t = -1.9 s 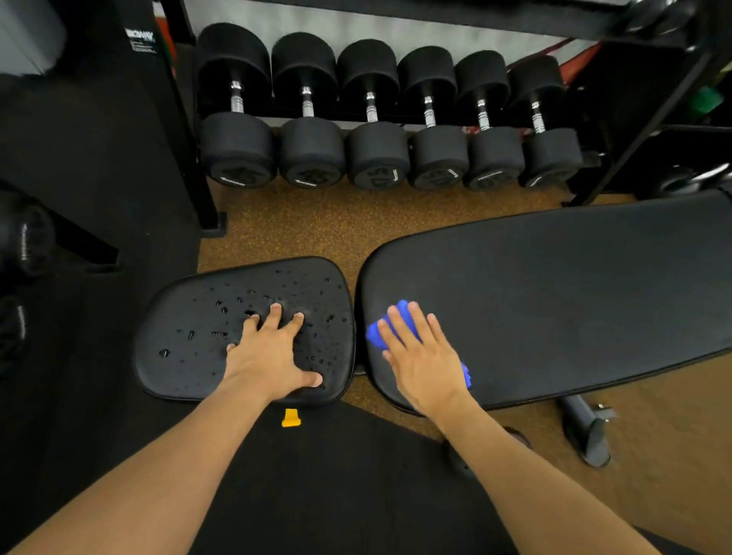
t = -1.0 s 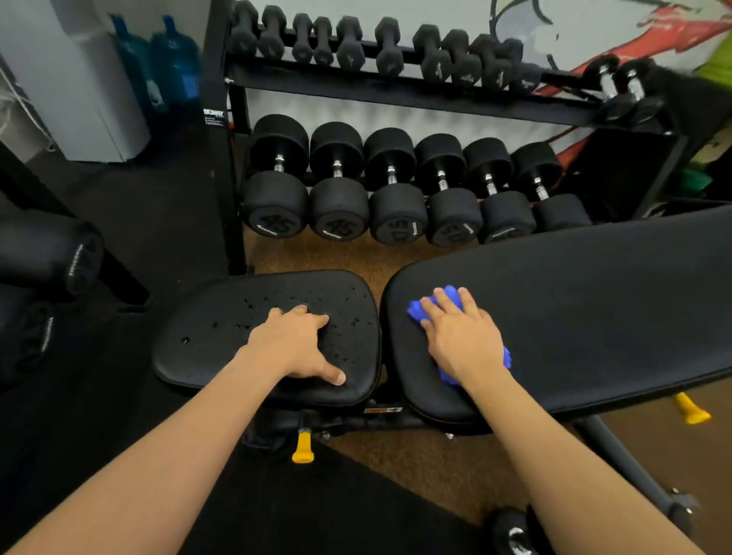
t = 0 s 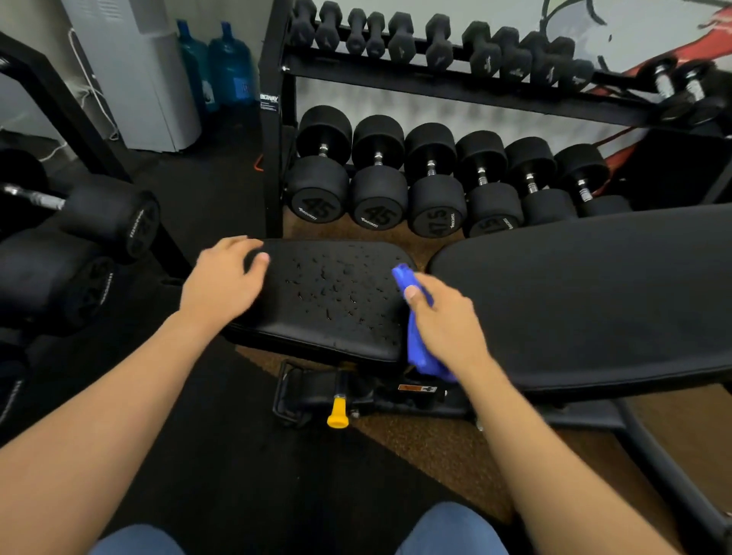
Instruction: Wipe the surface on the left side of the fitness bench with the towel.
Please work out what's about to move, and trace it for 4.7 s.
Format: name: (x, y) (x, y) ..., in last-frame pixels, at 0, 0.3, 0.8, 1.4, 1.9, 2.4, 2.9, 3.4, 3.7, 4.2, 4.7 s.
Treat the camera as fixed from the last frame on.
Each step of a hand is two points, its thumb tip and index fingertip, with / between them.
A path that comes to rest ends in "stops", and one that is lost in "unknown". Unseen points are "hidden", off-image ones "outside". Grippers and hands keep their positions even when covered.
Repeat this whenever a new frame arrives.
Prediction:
blue towel: (421, 326) (407, 299) (414, 312) (405, 278) (385, 262) (371, 263) (400, 276) (406, 280) (408, 327) (396, 287) (404, 290)
left hand: (264, 255)/(259, 243) (247, 243)/(258, 267) (247, 257)/(248, 249) stops
right hand: (411, 290)/(408, 275) (402, 276)/(408, 256) (406, 282)/(406, 266) (390, 245)/(384, 238) (362, 239)/(356, 233) (344, 243)/(337, 237) (386, 253)/(382, 243) (398, 247)/(397, 238) (392, 298)/(394, 280) (384, 261)/(390, 260) (393, 267)/(400, 253)

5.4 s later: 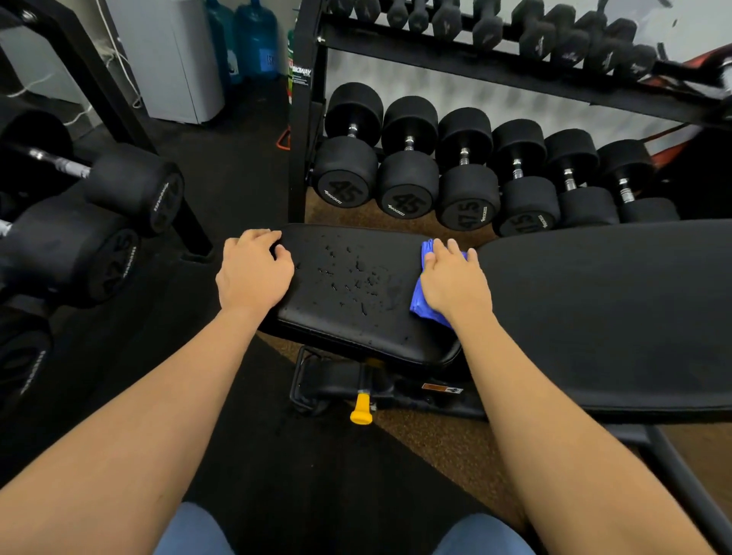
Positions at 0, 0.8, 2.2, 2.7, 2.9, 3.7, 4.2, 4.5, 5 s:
blue towel: (436, 284) (410, 322) (350, 315) (425, 312) (461, 350) (436, 261) (432, 265) (403, 315) (407, 311)
right hand: (439, 255)/(442, 257) (406, 298)/(406, 289) (343, 286)/(371, 264) (409, 284)/(415, 270) (449, 311)/(452, 286) (434, 228)/(426, 222) (422, 232)/(414, 223) (383, 292)/(370, 270) (390, 287)/(380, 266)

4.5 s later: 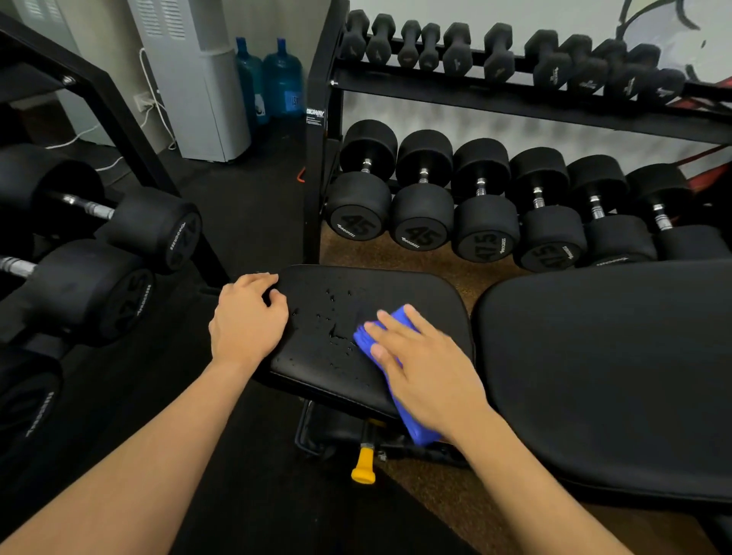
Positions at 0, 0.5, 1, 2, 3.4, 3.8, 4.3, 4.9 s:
blue towel: (403, 368) (408, 363) (420, 381) (432, 375) (279, 318) (279, 340) (263, 334) (261, 309)
left hand: (274, 288)/(275, 274) (275, 289)/(276, 274) (273, 290)/(274, 277) (271, 289)/(273, 275) (295, 328)/(293, 307) (300, 347)/(292, 322) (292, 335)/(283, 310) (289, 301)/(285, 279)
right hand: (380, 343)/(369, 318) (388, 337)/(380, 312) (406, 350)/(401, 325) (432, 333)/(443, 314) (388, 300)/(395, 282) (386, 304)/(393, 291) (384, 306)/(390, 291) (388, 317)/(389, 294)

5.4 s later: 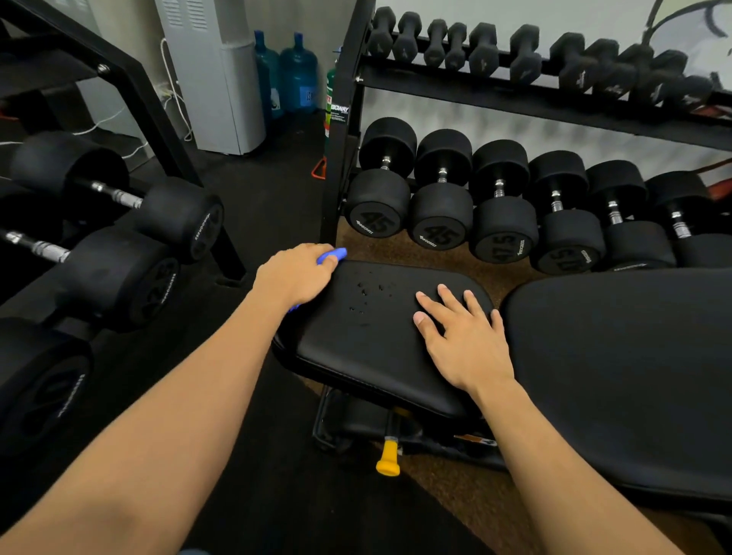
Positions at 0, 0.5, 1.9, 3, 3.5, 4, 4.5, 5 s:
blue towel: (311, 272) (312, 276) (321, 319) (415, 347) (469, 315) (448, 311) (459, 295) (466, 308)
left hand: (334, 254)/(336, 251) (342, 259)/(346, 250) (337, 336)/(337, 306) (301, 281)/(304, 267) (309, 285)/(308, 267) stops
right hand: (422, 313)/(421, 289) (422, 312)/(421, 289) (423, 312)/(422, 289) (381, 298)/(435, 295) (461, 288)/(453, 276) (435, 284)/(428, 265) (450, 268)/(444, 257) (450, 282)/(445, 269)

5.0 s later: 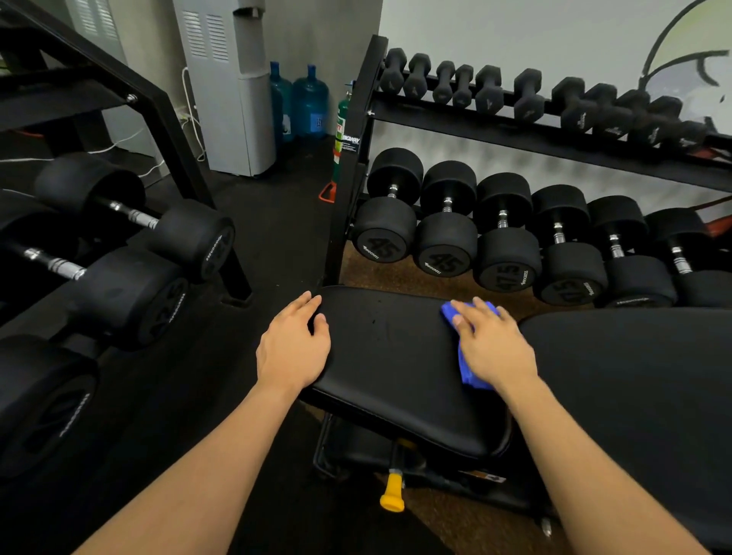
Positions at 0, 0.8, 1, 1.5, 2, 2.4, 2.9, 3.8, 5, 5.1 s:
blue towel: (474, 341) (388, 349) (438, 340) (442, 345) (473, 384) (460, 421) (431, 330) (392, 313) (318, 355) (340, 393)
left hand: (320, 313)/(316, 293) (319, 311)/(315, 292) (320, 313)/(316, 293) (321, 313)/(316, 293) (321, 314)/(317, 294) (320, 314)/(318, 295) (321, 311)/(318, 293) (301, 313)/(286, 285) (317, 399)/(301, 323) (315, 399)/(301, 325)
right hand: (458, 315)/(453, 301) (376, 331)/(366, 310) (425, 317)/(419, 299) (430, 323)/(423, 303) (468, 352)/(464, 330) (443, 399)/(443, 375) (421, 316)/(414, 299) (380, 293)/(374, 281) (298, 336)/(285, 317) (318, 379)/(302, 356)

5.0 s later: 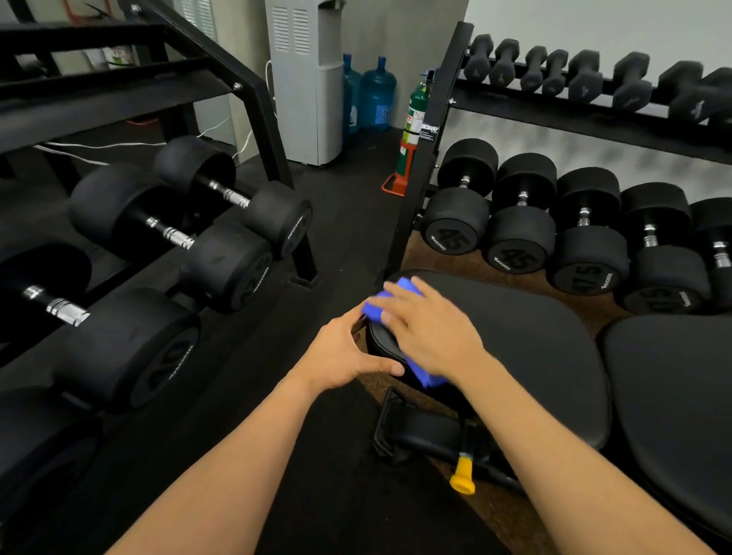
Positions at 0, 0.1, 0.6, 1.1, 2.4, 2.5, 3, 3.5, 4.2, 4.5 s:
blue towel: (407, 330) (431, 367) (475, 379) (427, 323) (377, 311) (381, 294) (385, 314) (399, 325) (508, 343) (505, 327)
left hand: (407, 370)/(390, 299) (404, 371)/(394, 300) (403, 373)/(391, 300) (398, 377)/(371, 298) (405, 334)/(402, 301) (400, 304)/(404, 279) (415, 339)/(415, 303) (426, 357)/(424, 326) (434, 287)/(431, 272) (434, 307)/(435, 285)
right hand: (391, 309)/(376, 291) (412, 351)/(393, 329) (455, 361)/(435, 336) (405, 309)/(410, 288) (496, 320)/(504, 305) (495, 319)/(503, 302) (494, 319)/(502, 299) (560, 344)/(550, 327) (482, 303)/(513, 304) (481, 309)/(481, 296)

